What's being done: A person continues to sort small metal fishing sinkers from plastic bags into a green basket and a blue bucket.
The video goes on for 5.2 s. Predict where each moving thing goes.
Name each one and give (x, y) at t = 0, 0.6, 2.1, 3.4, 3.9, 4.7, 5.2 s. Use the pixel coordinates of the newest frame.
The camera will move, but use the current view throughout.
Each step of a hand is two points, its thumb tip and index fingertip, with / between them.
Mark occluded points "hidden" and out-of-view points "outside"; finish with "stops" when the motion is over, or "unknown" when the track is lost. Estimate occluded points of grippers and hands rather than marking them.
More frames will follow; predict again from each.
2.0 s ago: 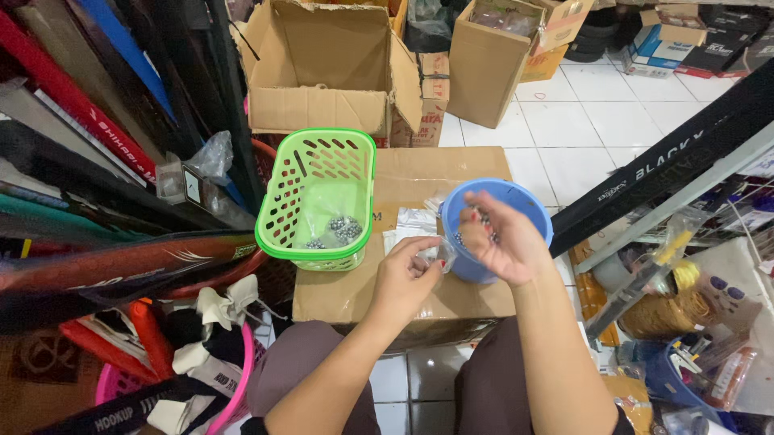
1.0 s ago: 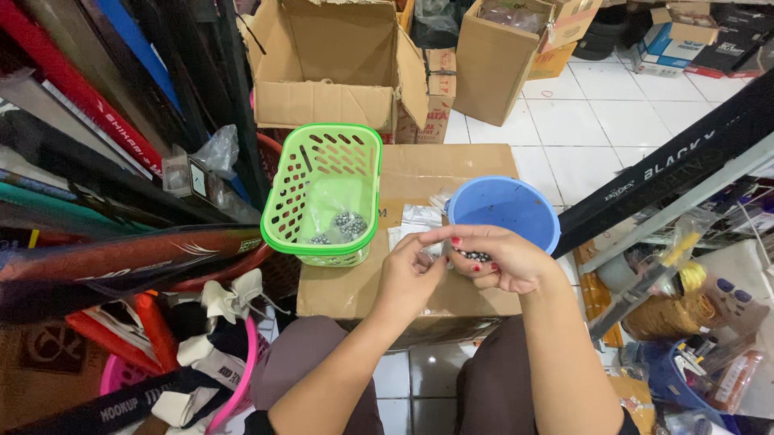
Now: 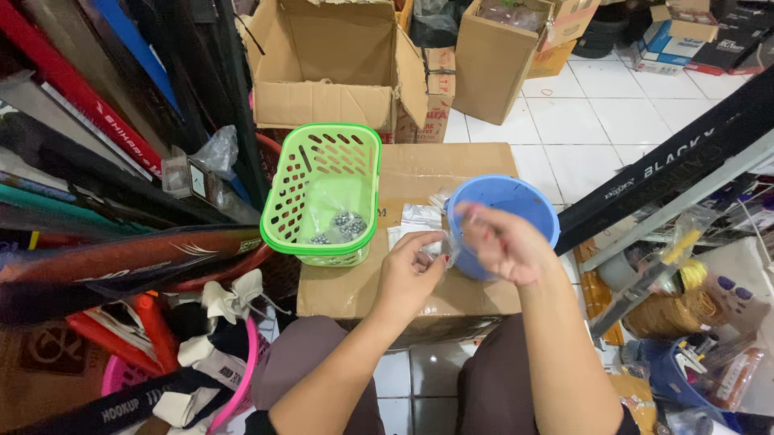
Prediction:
handful of metal sinkers: (493, 239) (507, 224) hidden (503, 222) (501, 223) (498, 225) (514, 213)
right hand: (468, 212)/(454, 212) (489, 197)/(477, 196) (505, 187)/(499, 182) (487, 203)/(471, 199) (452, 227)/(458, 240) (491, 189)/(474, 198) (514, 194)/(497, 181)

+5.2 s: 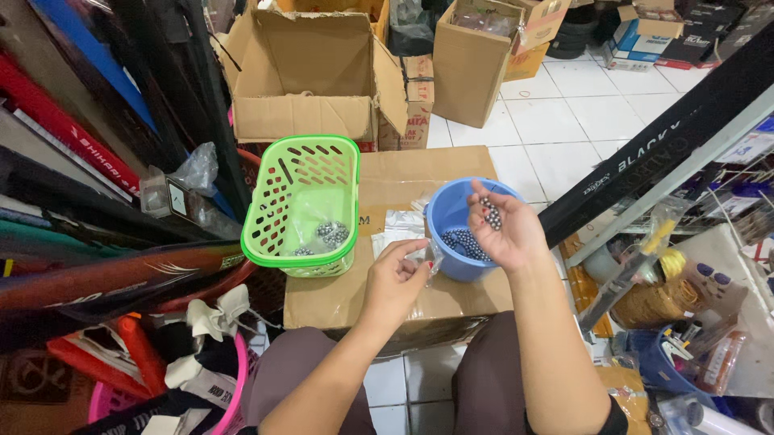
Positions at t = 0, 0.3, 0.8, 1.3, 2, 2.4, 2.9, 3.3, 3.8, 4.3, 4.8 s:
handful of metal sinkers: (491, 214) (477, 226) hidden hidden (501, 218) (498, 221) (487, 220) (485, 225) (482, 234) hidden hidden
left hand: (427, 266)/(424, 242) (426, 266)/(424, 242) (428, 264)/(423, 240) (427, 264)/(424, 241) (426, 264)/(424, 241) (427, 265)/(425, 243) (425, 265)/(424, 242) (426, 264)/(423, 241) (423, 263)/(421, 239) (423, 264)/(422, 240) (407, 256)/(412, 231)
right hand: (489, 196)/(472, 184) (464, 200)/(451, 205) (428, 229)/(430, 247) (429, 239)/(416, 248) (502, 199)/(496, 193) (498, 193)/(494, 193) (496, 202)/(481, 194) (472, 193)/(465, 191) (468, 188)/(483, 222) (448, 232)/(450, 237) (449, 208)/(441, 202)

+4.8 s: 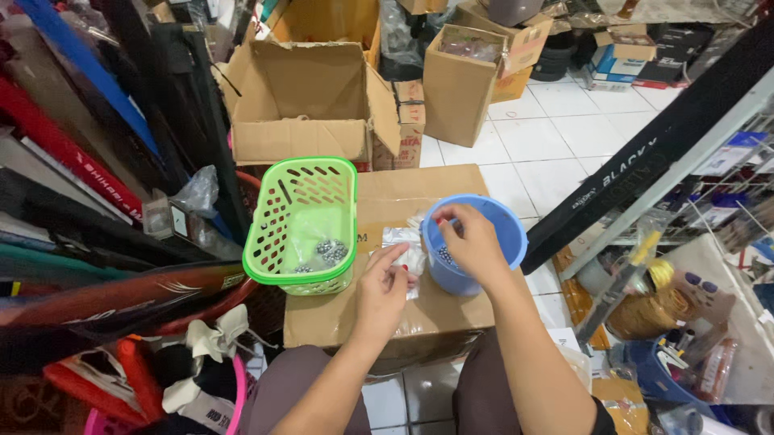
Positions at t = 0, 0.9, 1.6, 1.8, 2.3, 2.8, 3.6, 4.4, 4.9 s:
small clear plastic bag: (411, 261) (422, 244) (442, 232) (456, 225) (459, 219) (440, 201) (426, 218) (420, 231) (425, 249)
small batch of metal sinkers: hidden (413, 257) (430, 242) (449, 234) (455, 231) (460, 230) hidden (470, 226) (472, 225)
left hand: (403, 270)/(408, 246) (406, 270)/(405, 244) (417, 247)/(415, 234) (441, 222)/(444, 213) (444, 199)/(452, 192) (415, 194)/(411, 183) (409, 219)/(415, 220) (407, 234)/(414, 229) (430, 257)/(427, 240)
right hand: (442, 224)/(434, 218) (436, 225)/(425, 225) (450, 216)/(443, 218) (455, 216)/(447, 213) (453, 213)/(444, 206) (459, 202)/(452, 214) (440, 212)/(447, 218) (469, 212)/(461, 209) (434, 241)/(427, 237)

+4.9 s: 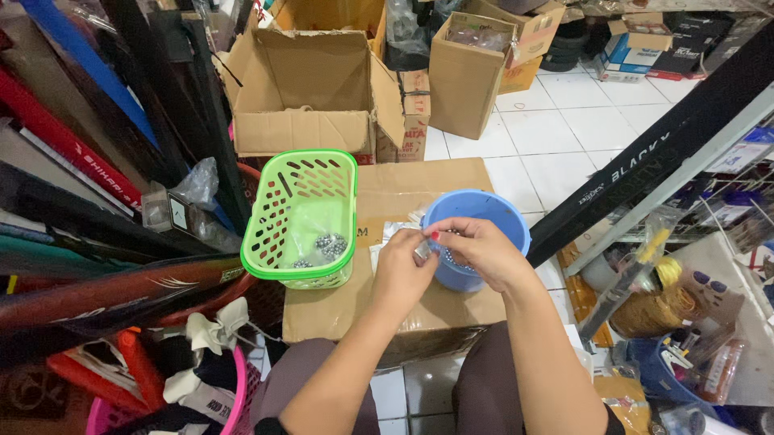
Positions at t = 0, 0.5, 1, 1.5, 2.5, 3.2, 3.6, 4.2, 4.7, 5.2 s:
left hand: (432, 254)/(429, 236) (433, 256)/(430, 234) (416, 240)/(420, 231) (427, 253)/(429, 239) (425, 254)/(428, 237) (426, 253)/(428, 237) (426, 254)/(428, 238) (428, 255)/(431, 238) (413, 247)/(418, 230) (420, 252)/(425, 236)
right hand: (435, 238)/(428, 234) (441, 236)/(429, 232) (481, 208)/(466, 196) (437, 231)/(436, 235) (480, 206)/(471, 201) (439, 219)/(430, 229) (441, 225)/(437, 231) (472, 199)/(453, 208) (462, 205)/(453, 215) (451, 224)/(439, 219)

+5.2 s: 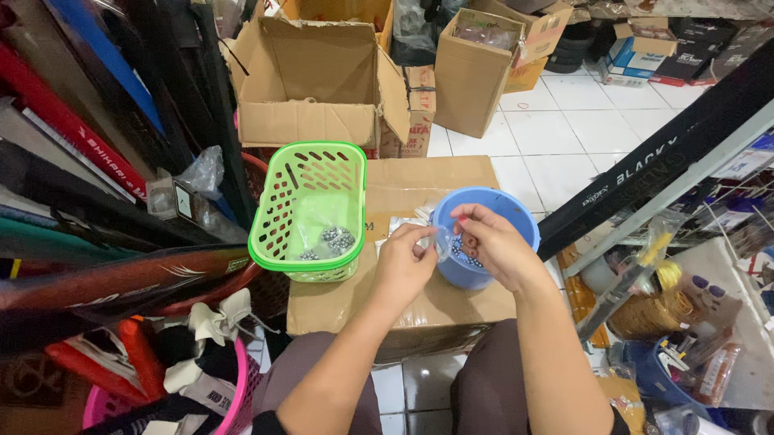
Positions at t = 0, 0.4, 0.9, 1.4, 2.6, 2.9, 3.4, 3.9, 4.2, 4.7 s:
right hand: (463, 221)/(451, 215) (449, 222)/(446, 234) (481, 223)/(472, 204) (462, 215)/(450, 213) (502, 204)/(500, 207) (484, 205)/(473, 202) (462, 221)/(459, 208) (453, 229)/(443, 221) (487, 197)/(473, 203) (487, 207)/(479, 196)

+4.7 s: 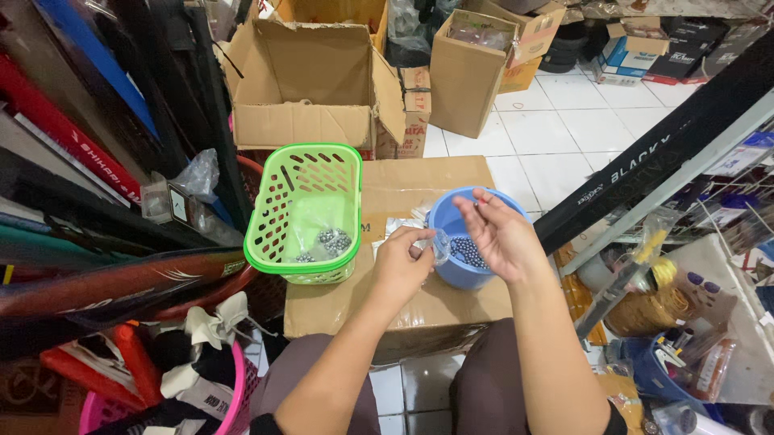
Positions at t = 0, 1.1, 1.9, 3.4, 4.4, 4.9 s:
small clear plastic bag: (437, 245) (436, 247) (433, 267) (431, 248) stops
left hand: (426, 248)/(432, 234) (426, 249)/(433, 234) (421, 265)/(436, 259) (423, 253)/(431, 234) stops
right hand: (482, 206)/(474, 195) (460, 207)/(462, 206) (458, 263)/(459, 264) (459, 192)/(474, 218) (444, 231)/(426, 236) (470, 200)/(458, 192)

